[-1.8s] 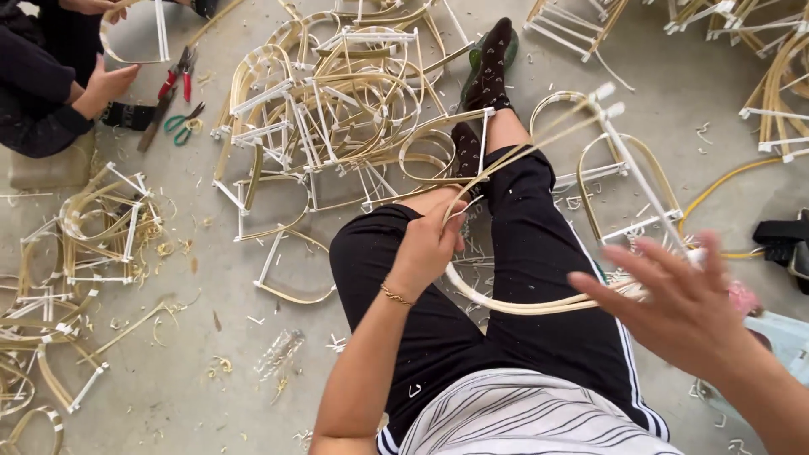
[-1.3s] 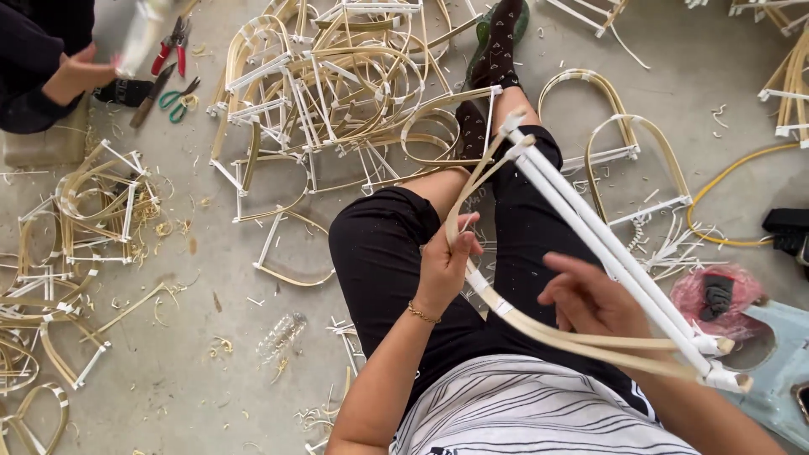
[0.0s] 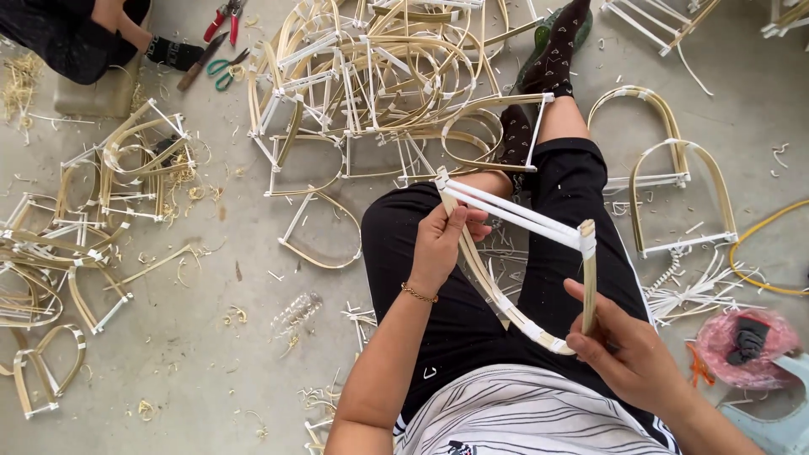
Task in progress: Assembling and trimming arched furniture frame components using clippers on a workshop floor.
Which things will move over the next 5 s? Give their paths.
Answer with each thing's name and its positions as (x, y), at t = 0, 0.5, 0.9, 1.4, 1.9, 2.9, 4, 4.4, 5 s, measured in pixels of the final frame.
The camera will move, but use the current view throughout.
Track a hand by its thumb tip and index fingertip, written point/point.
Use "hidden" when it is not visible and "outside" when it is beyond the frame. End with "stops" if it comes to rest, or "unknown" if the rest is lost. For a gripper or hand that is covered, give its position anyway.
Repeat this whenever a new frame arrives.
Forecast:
arched bamboo frame with white crossbar: (521, 265) (540, 280) (534, 284) (527, 279) (532, 331) (568, 279) (515, 322) (516, 357) (478, 354)
red-handled pruning shears: hidden hidden hidden hidden hidden hidden (634, 316) (602, 316) (578, 292)
left hand: (459, 206)/(474, 208) (474, 223)/(468, 199) (468, 220)/(467, 197) (475, 230)/(494, 239) (572, 344)/(564, 336) (547, 222)/(562, 191) (562, 261)/(583, 260) (551, 274)/(563, 275) (534, 282)/(550, 283)
right hand: (573, 340)/(573, 283) (632, 289)/(605, 266) (628, 291)/(601, 275) (641, 284)/(624, 255) (590, 335)/(599, 356) (617, 318)/(630, 305) (635, 356)/(627, 318) (617, 374)/(594, 288) (582, 326)/(582, 303)

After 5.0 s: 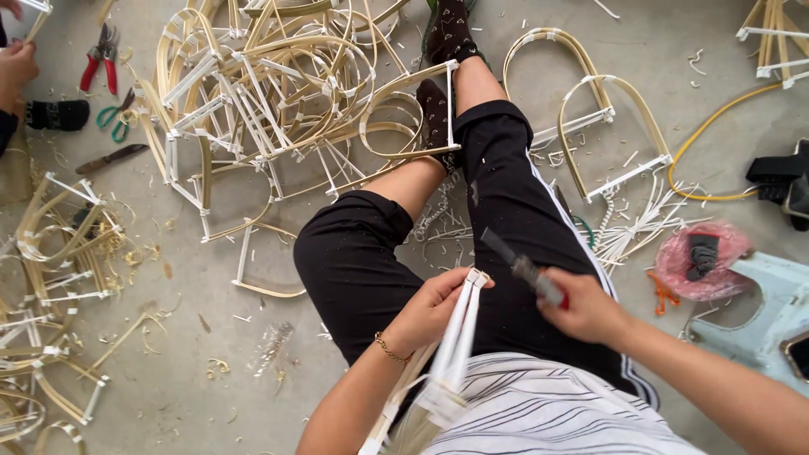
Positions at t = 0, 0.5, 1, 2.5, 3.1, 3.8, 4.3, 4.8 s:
arched bamboo frame with white crossbar: (432, 379) (428, 323) (429, 337) (421, 375) (416, 347) (456, 390) (463, 385) (413, 339)
red-handled pruning shears: (531, 274) (522, 225) (523, 248) (530, 300) (567, 283) (550, 312) (543, 309) (574, 250)
left hand: (473, 288)/(489, 285) (381, 295)/(391, 262) (484, 292)/(494, 262) (475, 363)/(462, 359) (393, 236)/(405, 199) (472, 284)/(489, 281) (483, 287)/(497, 286) (461, 266)/(475, 249)
right hand: (541, 309)/(537, 284) (498, 271)/(495, 241) (507, 292)/(499, 251) (487, 344)/(498, 358) (588, 329)/(581, 296) (565, 369)/(529, 286) (564, 356)/(538, 289) (573, 304)/(563, 272)

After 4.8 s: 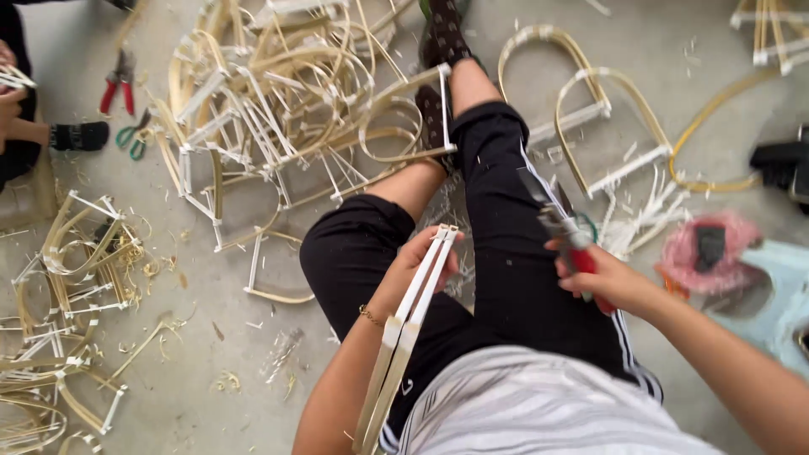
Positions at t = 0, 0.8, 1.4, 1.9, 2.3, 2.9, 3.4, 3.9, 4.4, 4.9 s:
arched bamboo frame with white crossbar: (404, 329) (495, 205) (581, 253) (488, 217) (381, 236) (434, 270) (458, 306) (458, 312) (448, 291) (518, 151)
red-handled pruning shears: (565, 234) hidden hidden (640, 300) (640, 300) hidden hidden hidden hidden hidden
green-handled scissors: (578, 218) (578, 218) (578, 218) (578, 218) (578, 218) (576, 223) (565, 280) (550, 278) (620, 222) (603, 233)
left hand: (447, 254)/(461, 237) (436, 155)/(424, 126) (495, 259)/(487, 232) (469, 247)/(476, 234) (465, 251)/(478, 246) (490, 243)/(507, 246) (470, 222)/(490, 220) (473, 240)/(496, 239) (470, 241)/(490, 236) (459, 238)/(450, 235)
right hand: (565, 287)/(555, 256) (603, 254)/(605, 232) (590, 268)/(587, 257) (519, 300)/(519, 269) (629, 266)/(633, 254) (581, 239)/(578, 214) (567, 302)/(549, 259) (544, 294)/(520, 266) (610, 234)/(615, 198) (550, 229)/(554, 193)

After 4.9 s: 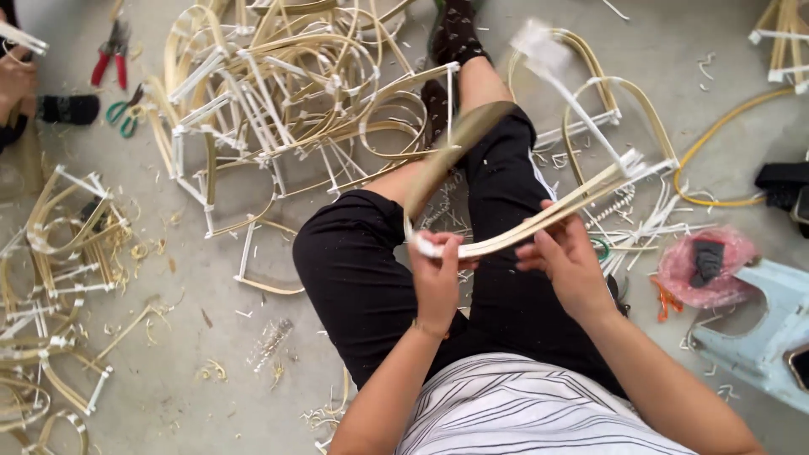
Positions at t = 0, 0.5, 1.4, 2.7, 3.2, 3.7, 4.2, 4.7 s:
arched bamboo frame with white crossbar: (518, 158) (580, 251) (483, 261) hidden hidden hidden hidden hidden
arched bamboo frame with white crossbar: (619, 136) (619, 136) (619, 136) (638, 127) (506, 222) (459, 297) (558, 272) (605, 292)
left hand: (452, 242)/(443, 238) (468, 281)/(455, 283) (440, 246)/(444, 238) (328, 210)/(321, 226) (417, 216)/(428, 208) (394, 249)/(390, 230) (424, 290)/(411, 265) (494, 311)/(507, 289)
right hand: (544, 239)/(551, 204) (543, 231)/(537, 226) (532, 312)/(541, 296) (593, 165)/(591, 167) (570, 264)/(578, 255) (530, 326)/(526, 308) (571, 271)/(552, 266) (568, 266)/(551, 233)

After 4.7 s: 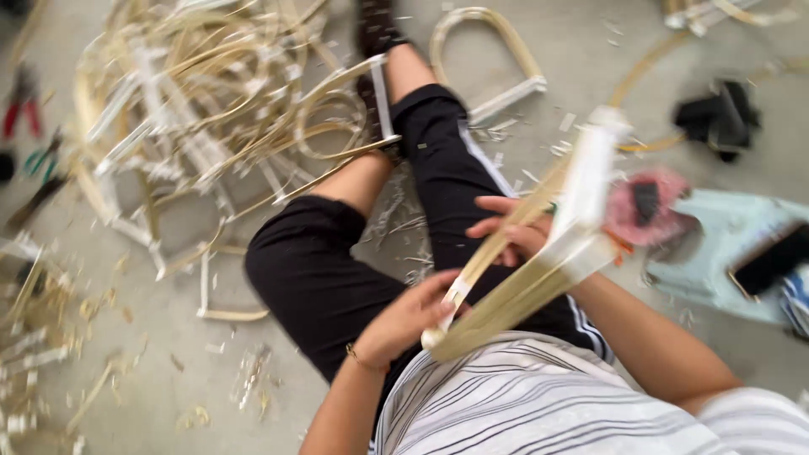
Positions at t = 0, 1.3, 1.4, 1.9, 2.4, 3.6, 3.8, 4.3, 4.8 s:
arched bamboo frame with white crossbar: (537, 246) (500, 175) (492, 155) (474, 198) (480, 216) (473, 222) (479, 210) (475, 230) (458, 235)
dark folded sandpaper piece: (646, 202) (467, 167) (471, 132) (443, 235) (465, 134) (465, 140) (439, 249) (436, 209) (424, 242)
left hand: (444, 291)/(456, 265) (448, 253)/(451, 225) (442, 250)/(446, 219) (442, 279)/(447, 248) (426, 289)/(427, 257) (441, 290)/(447, 257) (440, 282)/(446, 254) (425, 273)/(435, 251) (429, 271)/(431, 241)
right hand: (509, 230)/(488, 202) (475, 157)/(485, 145) (466, 159)/(477, 141) (449, 164)/(457, 128) (457, 144)/(466, 108) (453, 168)/(468, 119) (436, 223)/(436, 176) (430, 208)/(432, 204) (424, 244)/(425, 212)

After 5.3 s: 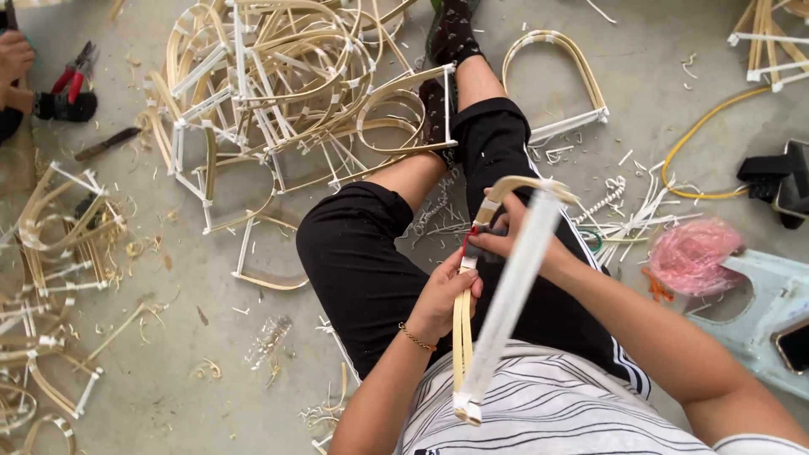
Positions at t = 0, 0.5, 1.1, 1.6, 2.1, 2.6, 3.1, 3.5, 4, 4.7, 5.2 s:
arched bamboo frame with white crossbar: (499, 297) (464, 213) (513, 261) (507, 268) (328, 107) (249, 51) (249, 51) hidden hidden hidden hidden
arched bamboo frame with white crossbar: (554, 86) (554, 86) (554, 86) (554, 86) (554, 86) (554, 86) (590, 117) (501, 187) (471, 210) (452, 257) (456, 252)
dark folded sandpaper piece: (480, 240) (664, 263) (701, 264) stops
left hand: (476, 273)/(482, 247) (460, 254)/(455, 241) (457, 241)/(434, 207) (438, 226)/(437, 206) (298, 154)/(305, 164) (364, 201)/(350, 197) (365, 189)/(354, 184) (401, 206)/(409, 197) (386, 225)/(388, 212) (388, 233)/(395, 216) (381, 246)/(382, 225)
right hand: (478, 242)/(492, 205) (657, 263)/(694, 247) (569, 250)/(557, 240) (550, 266)/(544, 270) (563, 206)/(559, 178) (538, 161)/(535, 145) (586, 189)/(582, 170) (568, 261)/(556, 244) (522, 273)/(511, 231) (490, 307)/(489, 243) (520, 281)/(517, 232)

